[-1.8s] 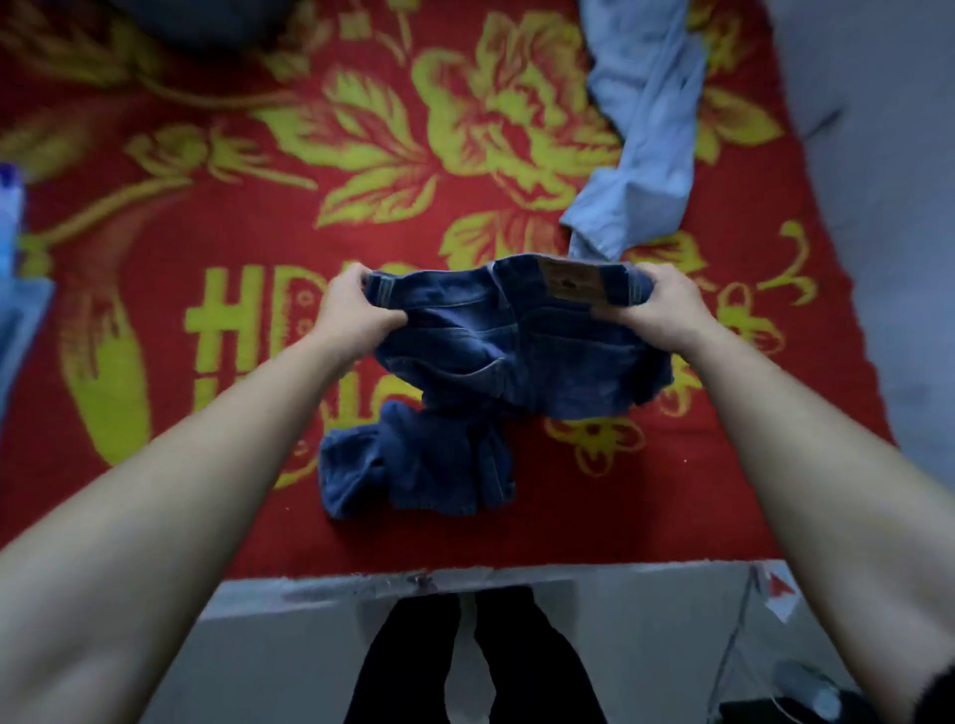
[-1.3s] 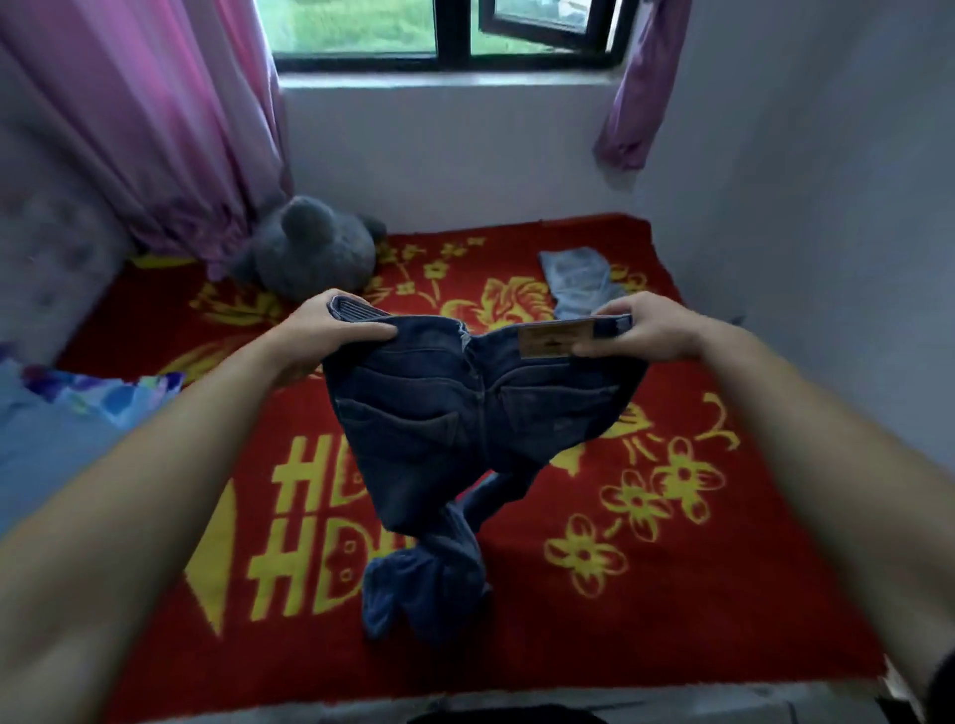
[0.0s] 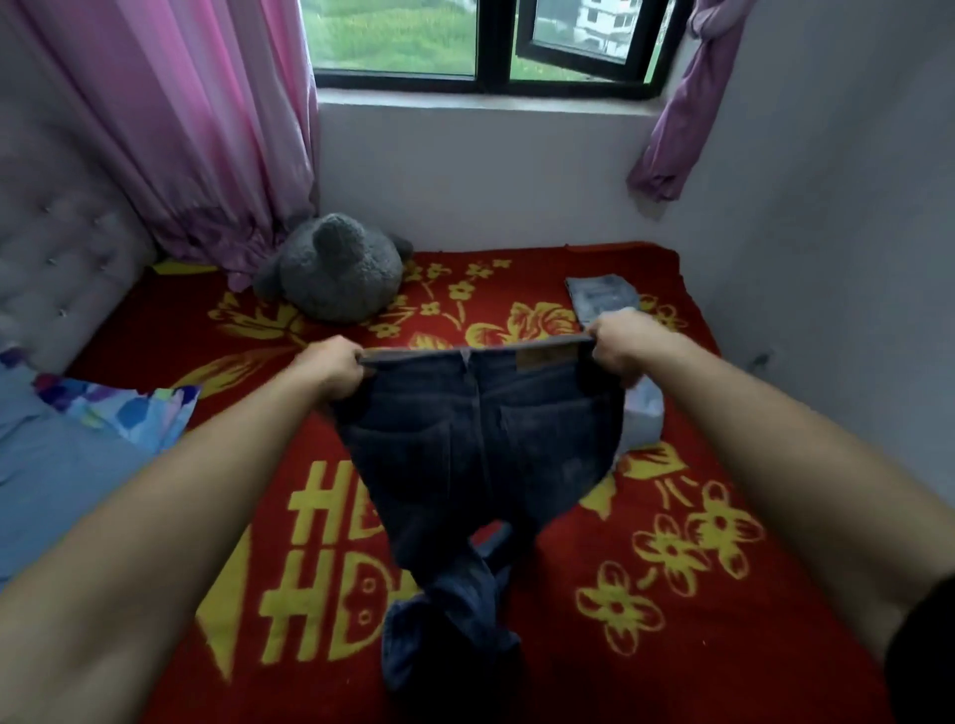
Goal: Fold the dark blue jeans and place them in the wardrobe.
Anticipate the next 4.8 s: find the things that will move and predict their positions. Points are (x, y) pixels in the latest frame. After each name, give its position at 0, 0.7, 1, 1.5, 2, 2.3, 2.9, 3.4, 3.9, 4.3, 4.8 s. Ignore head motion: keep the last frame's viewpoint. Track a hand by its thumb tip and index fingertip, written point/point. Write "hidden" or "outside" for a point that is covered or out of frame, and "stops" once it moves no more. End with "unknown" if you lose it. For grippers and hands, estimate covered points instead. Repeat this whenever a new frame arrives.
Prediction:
dark blue jeans: (470, 485) outside (466, 300) (499, 515) (495, 570) (496, 583) (500, 599) (500, 606) (502, 597) (500, 597) (497, 585)
left hand: (376, 369)/(370, 373) outside (351, 274)/(367, 266) (418, 643)/(426, 622) outside/(446, 716) (467, 703)/(473, 673) (485, 694)/(476, 696) outside (528, 673)/(516, 678) (611, 666)/(599, 670) (615, 679)/(599, 669)
right hand: (608, 350)/(599, 356) outside (650, 279)/(629, 257) (613, 615)/(606, 598) (599, 716)/(610, 701) (560, 696)/(564, 668) (577, 686)/(573, 674) outside/(575, 714) (607, 660)/(608, 652) (612, 582)/(606, 573) (598, 566)/(591, 562)

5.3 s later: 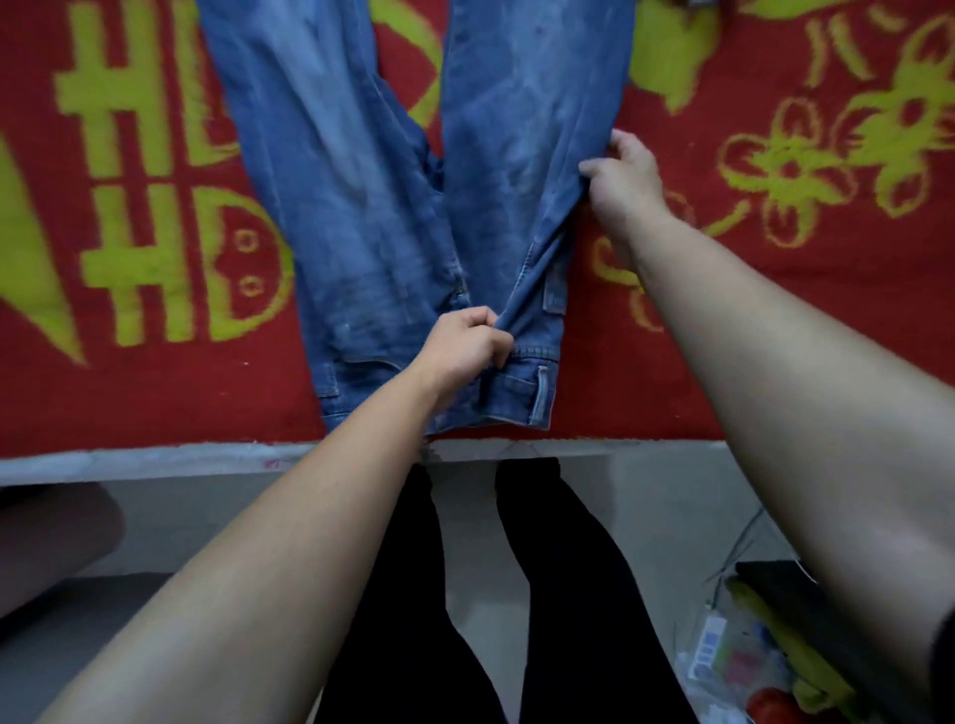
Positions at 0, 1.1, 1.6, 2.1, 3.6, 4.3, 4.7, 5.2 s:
dark blue jeans: (433, 209) (348, 255) (333, 246) (362, 285) (343, 248) (349, 198) (344, 153) (321, 135)
left hand: (501, 362)/(495, 349) (298, 351)/(311, 369) (282, 298)/(279, 327) (312, 390)/(302, 407) (298, 323)/(293, 359) (209, 33)/(183, 45) (208, 17)/(185, 33) (203, 25)/(183, 34)
right hand: (575, 178)/(573, 148) (280, 194)/(277, 173) (385, 251)/(433, 223) (426, 367)/(460, 359) (402, 288)/(446, 308) (302, 25)/(317, 3) outside outside

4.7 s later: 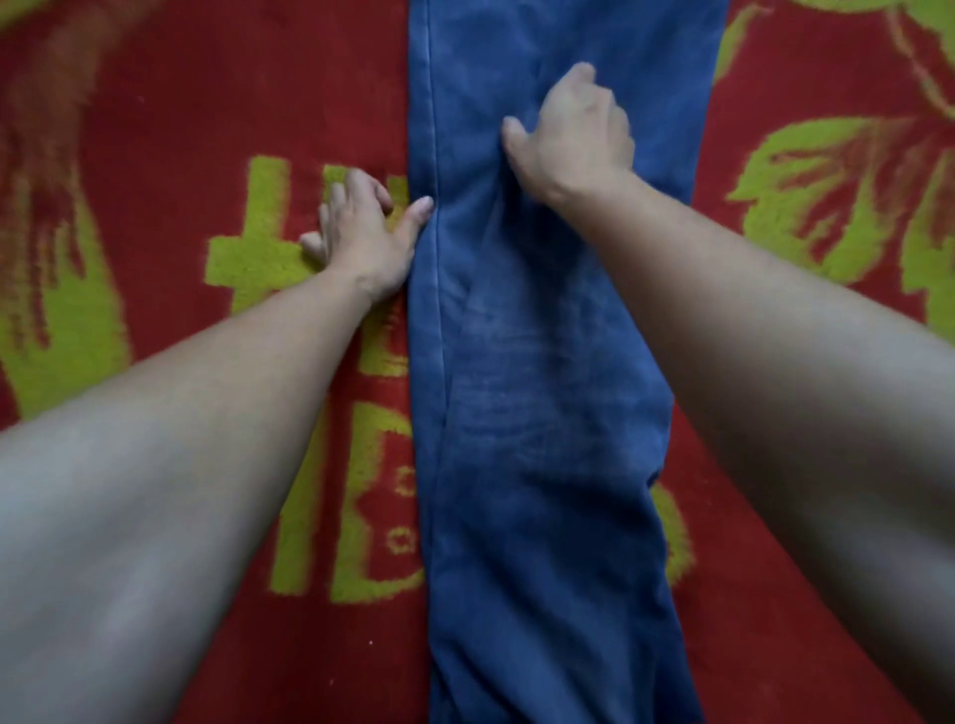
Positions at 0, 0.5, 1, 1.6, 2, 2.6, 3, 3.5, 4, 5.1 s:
dark blue jeans: (545, 373) (521, 341) (529, 365) (543, 370) (539, 413) (552, 434) (549, 434) (555, 380) (546, 262) (535, 253)
left hand: (420, 196)/(379, 201) (408, 200)/(377, 201) (432, 160)/(394, 199) (444, 126)/(420, 170) (448, 432)/(440, 464) (450, 480)/(440, 524) (468, 347)/(398, 345) (519, 179)/(491, 100) (465, 102)/(447, 31) (433, 53)/outside
right hand: (520, 114)/(572, 97) (451, 88)/(445, 60) (603, 161)/(615, 210) (617, 135)/(625, 191) (631, 422)/(639, 467) (693, 504)/(712, 541) (596, 404)/(634, 340) (549, 268)/(567, 188) outside (481, 55)/outside

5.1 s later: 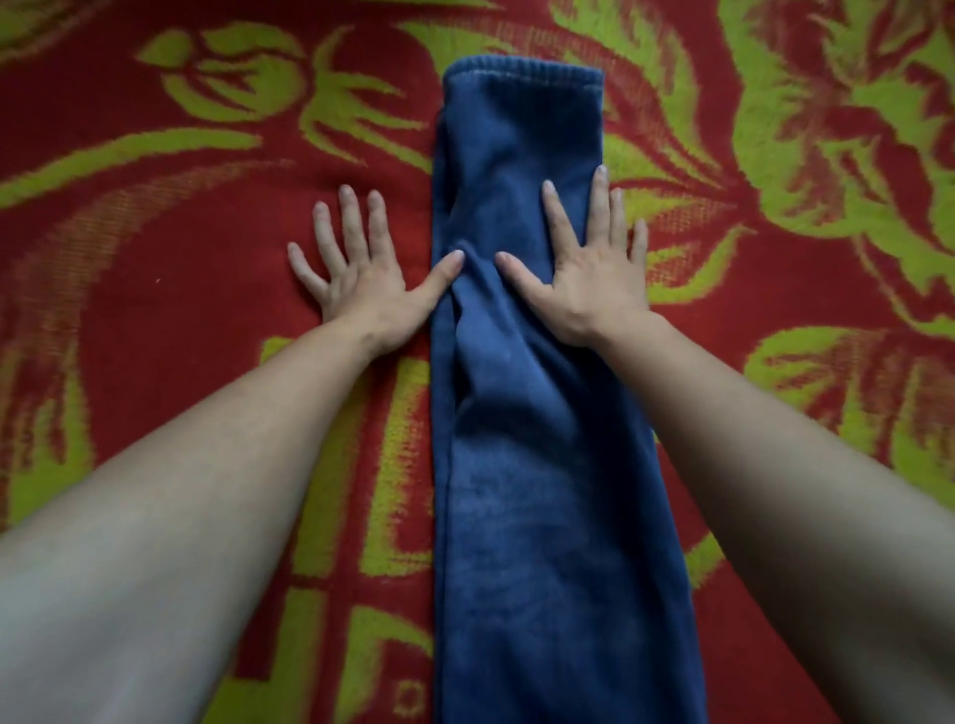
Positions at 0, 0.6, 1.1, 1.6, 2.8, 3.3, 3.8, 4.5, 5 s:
dark blue jeans: (552, 448) (541, 428) (541, 431) (541, 417) (562, 674) outside outside (565, 686) (621, 665)
left hand: (456, 253)/(368, 194) (416, 245)/(372, 189) (417, 246)/(372, 190) (415, 244)/(367, 189) (400, 471)/(468, 477) (472, 492)/(493, 484) (460, 546)/(398, 475) (518, 483)/(407, 416) (589, 377)/(560, 300)
right hand: (501, 258)/(549, 187) (454, 166)/(459, 110) (505, 204)/(522, 164) (546, 107)/(545, 110) (629, 620)/(570, 545) (628, 461)/(604, 472) (646, 569)/(683, 467) (580, 479)/(663, 407) (715, 343)/(726, 290)

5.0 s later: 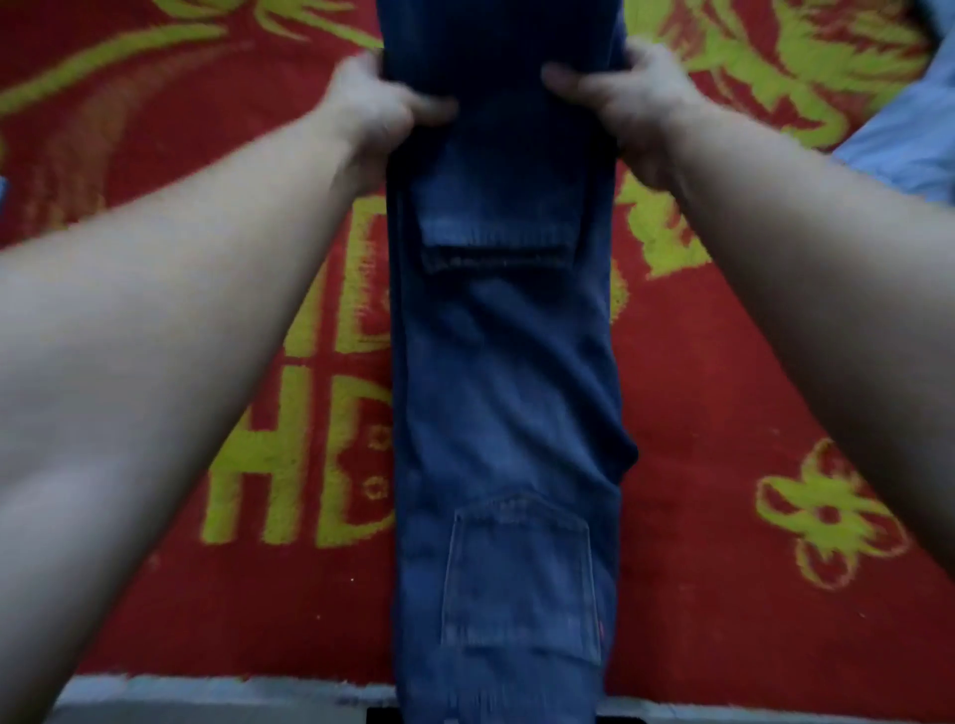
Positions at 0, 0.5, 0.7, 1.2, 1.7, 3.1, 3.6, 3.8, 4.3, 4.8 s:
dark blue jeans: (504, 343) (505, 430) (502, 439) (500, 437) (504, 431) (513, 436) (515, 431) (512, 433) (513, 427) (509, 424)
left hand: (458, 130)/(439, 85) (411, 314)/(424, 288) (400, 405)/(436, 368) (467, 399)/(451, 343) (458, 271)/(418, 273) (439, 553)/(444, 499) (478, 481)/(471, 422) (477, 481)/(458, 419) (472, 498)/(391, 448) (486, 500)/(408, 445)
right hand: (538, 92)/(559, 70) (618, 307)/(597, 275) (598, 394)/(561, 372) (549, 424)/(562, 362) (563, 278)/(623, 272) (585, 588)/(590, 533) (581, 502)/(589, 447) (545, 433)/(566, 363) (552, 507)/(641, 458) (539, 515)/(620, 456)

